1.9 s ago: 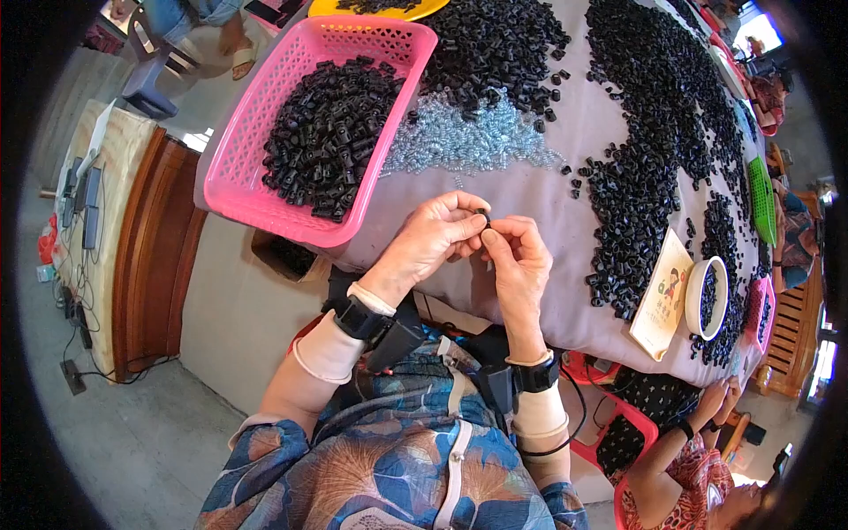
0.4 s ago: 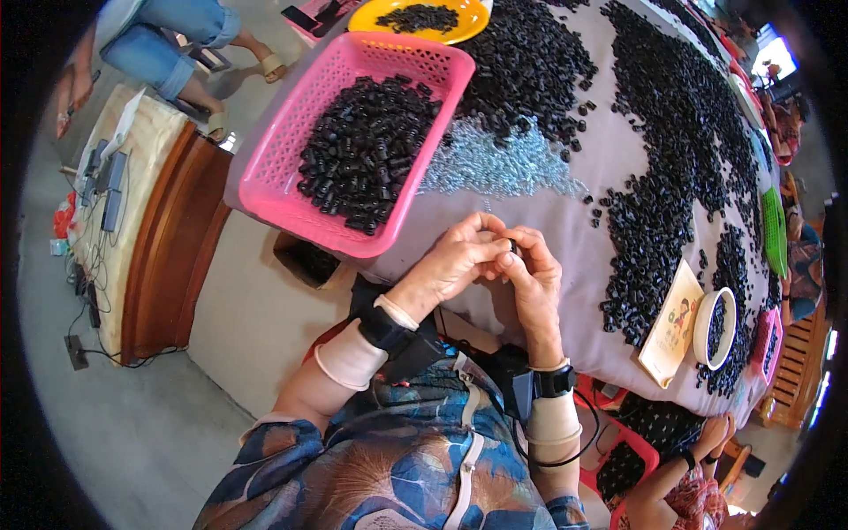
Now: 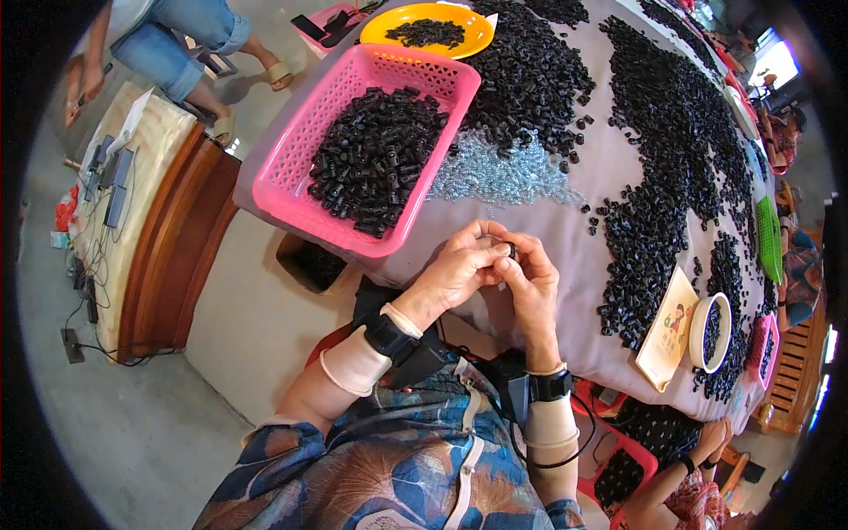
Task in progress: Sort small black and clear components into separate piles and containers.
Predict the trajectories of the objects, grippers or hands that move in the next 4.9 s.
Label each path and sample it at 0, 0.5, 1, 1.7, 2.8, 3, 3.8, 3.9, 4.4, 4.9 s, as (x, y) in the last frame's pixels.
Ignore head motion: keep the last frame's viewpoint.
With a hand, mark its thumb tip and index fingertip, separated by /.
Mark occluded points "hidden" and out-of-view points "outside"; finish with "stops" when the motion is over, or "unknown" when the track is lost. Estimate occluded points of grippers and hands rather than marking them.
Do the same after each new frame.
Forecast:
small black plastic shell: (511, 250) (405, 135) hidden hidden hidden hidden hidden hidden hidden hidden
left hand: (505, 242)/(503, 231) (389, 118)/(392, 117) (478, 169)/(479, 159) (608, 229)/(613, 221) (617, 287)/(633, 276) (591, 275)/(602, 272) (572, 260)/(575, 253) (560, 256)/(562, 251) (590, 282)/(590, 277) (541, 248)/(547, 245)
right hand: (497, 262)/(504, 237) (501, 243)/(506, 233) (500, 231)/(505, 233) (579, 274)/(580, 273) (625, 300)/(626, 300) (614, 296)/(617, 295) (598, 303)/(602, 301) (594, 305)/(600, 301) (602, 308)/(605, 305) (593, 304)/(596, 299)

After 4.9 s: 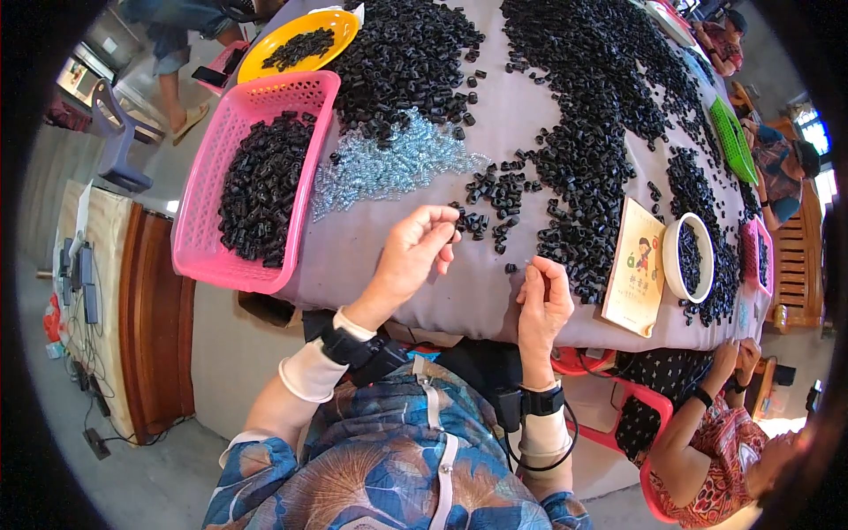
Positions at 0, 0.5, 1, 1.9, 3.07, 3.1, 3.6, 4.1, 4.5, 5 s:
small black plastic shell: (458, 221) (436, 241) (440, 248) (429, 248) stops
left hand: (450, 228)/(459, 222) (435, 249)/(445, 236) (429, 244)/(437, 236) (419, 242)/(426, 239) (422, 240)/(430, 231) (422, 240)/(430, 231) (424, 240)/(431, 233) (431, 247)/(436, 237) stops
right hand: (531, 269)/(534, 262) (464, 267)/(466, 261) (445, 266)/(450, 259) (435, 259)/(438, 255) (467, 264)/(462, 257) (457, 261)/(451, 254) (447, 253)/(445, 253) (445, 256)/(448, 257) stops

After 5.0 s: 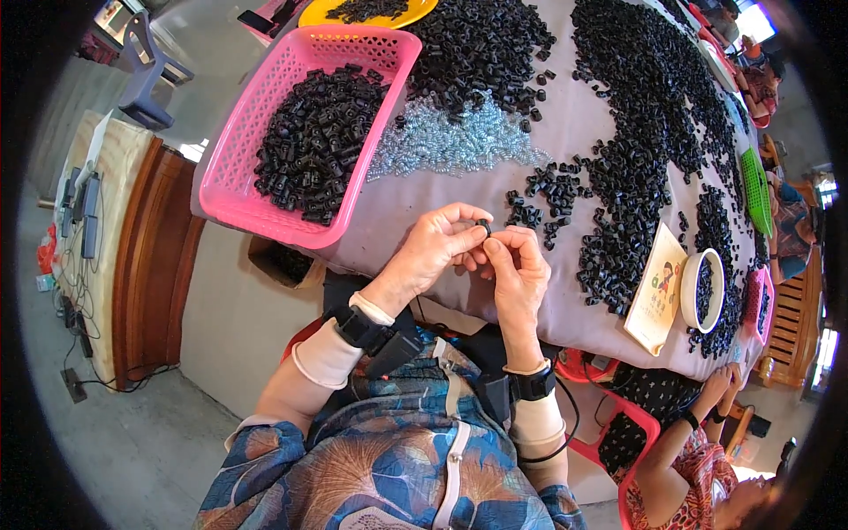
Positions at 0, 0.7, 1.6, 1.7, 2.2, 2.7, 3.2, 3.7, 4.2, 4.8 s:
left hand: (481, 230)/(488, 222) (475, 224)/(484, 215) (470, 219)/(483, 216) (472, 220)/(485, 214) (476, 228)/(479, 214) (477, 226)/(476, 210) (344, 121)/(336, 106) (464, 218)/(467, 212) (476, 218)/(477, 215) (495, 186)/(494, 176)
right hand: (491, 242)/(493, 242) (482, 232)/(494, 234) (482, 234)/(491, 235) (481, 232)/(491, 230) (476, 245)/(477, 226) (469, 244)/(474, 218) (492, 241)/(491, 232) (516, 205)/(517, 196) (544, 216)/(546, 210) (514, 245)/(521, 240)

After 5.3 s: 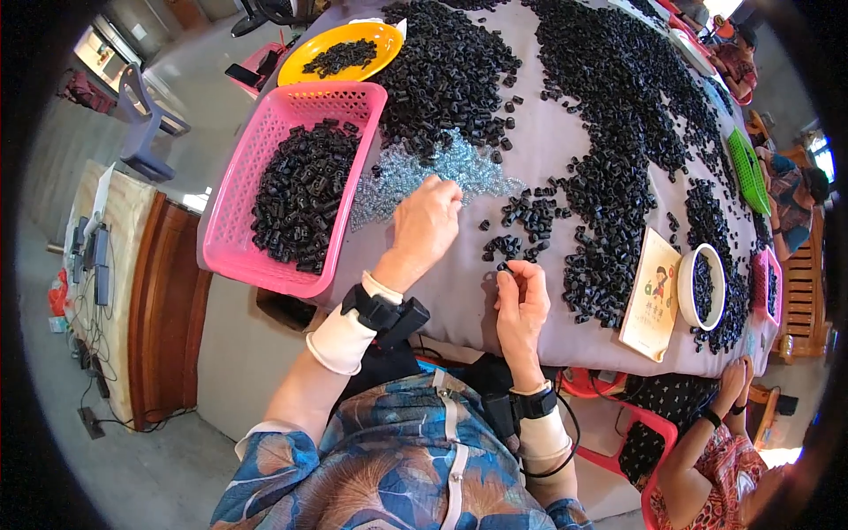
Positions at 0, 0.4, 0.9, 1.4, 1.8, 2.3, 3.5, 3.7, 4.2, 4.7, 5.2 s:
small black plastic shell: (504, 268) (501, 267) (499, 267) (497, 267) (496, 268) (479, 265) (456, 261) (450, 254) (452, 255) stops
left hand: (457, 205)/(455, 199) (449, 203)/(446, 196) (454, 210)/(454, 207) (454, 217)/(453, 214) (454, 218)/(454, 215) (469, 249)/(470, 241) (450, 254)/(455, 251) (442, 254)/(448, 245) (446, 258)/(451, 244) (452, 259)/(459, 249) (448, 253)/(454, 244)
right hand: (503, 277)/(508, 270) (499, 275)/(506, 269) (498, 276)/(506, 270) (498, 273)/(503, 267) (498, 274)/(503, 268) (482, 276)/(488, 265) (472, 268)/(475, 260) (482, 234)/(487, 231) (481, 242)/(481, 235) (471, 264)/(471, 256) (468, 262)/(466, 259)

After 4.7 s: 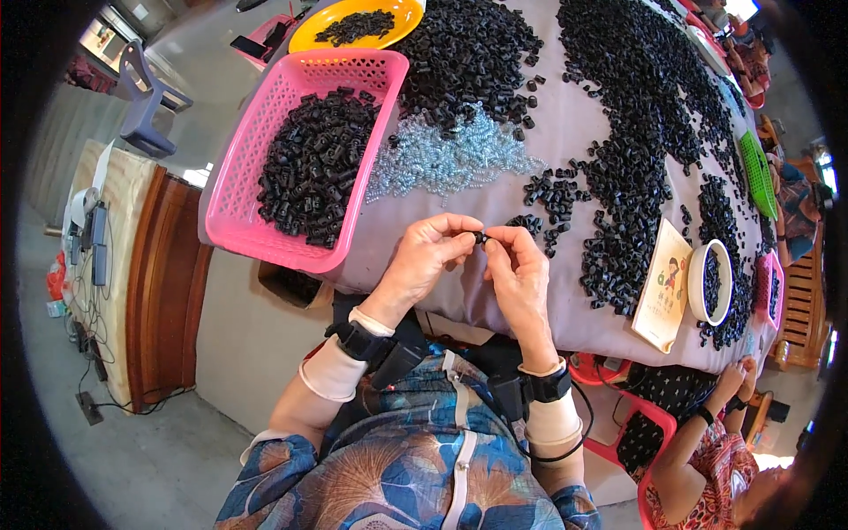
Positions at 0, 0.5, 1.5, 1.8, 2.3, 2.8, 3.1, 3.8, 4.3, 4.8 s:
left hand: (471, 238)/(478, 227) (467, 231)/(473, 222) (468, 245)/(470, 231) (472, 245)/(471, 233) (467, 241)/(470, 231) (464, 245)/(461, 228) (473, 248)/(472, 232) (364, 138)/(346, 122) (524, 221)/(524, 208) (520, 224)/(521, 214)
right hand: (491, 243)/(491, 235) (489, 241)/(487, 238) (468, 257)/(466, 234) (470, 258)/(469, 233) (469, 259)/(470, 234) (468, 257)/(466, 242) (472, 254)/(470, 245) (533, 254)/(530, 250) (545, 247)/(545, 242) (544, 248)/(546, 243)

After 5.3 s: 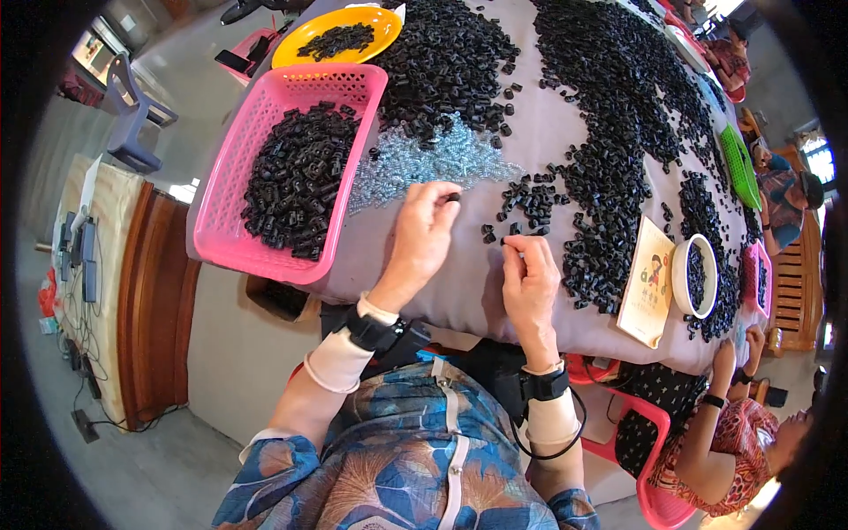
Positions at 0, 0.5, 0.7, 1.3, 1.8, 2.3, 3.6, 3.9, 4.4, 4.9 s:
small black plastic shell: (453, 197) (403, 208) (407, 210) (432, 224) (461, 233) (462, 241) stops
left hand: (457, 208)/(455, 188) (405, 214)/(409, 200) (406, 209)/(406, 195) (433, 226)/(435, 211) (454, 230)/(456, 228) (453, 234)/(460, 227) (455, 230)/(459, 227) (456, 230)/(461, 226) (461, 235)/(467, 230) (460, 243)/(467, 232)
right hand: (512, 249)/(512, 242) (429, 214)/(432, 207) (432, 214)/(431, 209) (454, 233)/(448, 222) (471, 244)/(473, 231) (480, 247)/(484, 238) (515, 242)/(509, 234) (482, 249)/(481, 240) (474, 252)/(476, 250) (466, 257)/(473, 252)

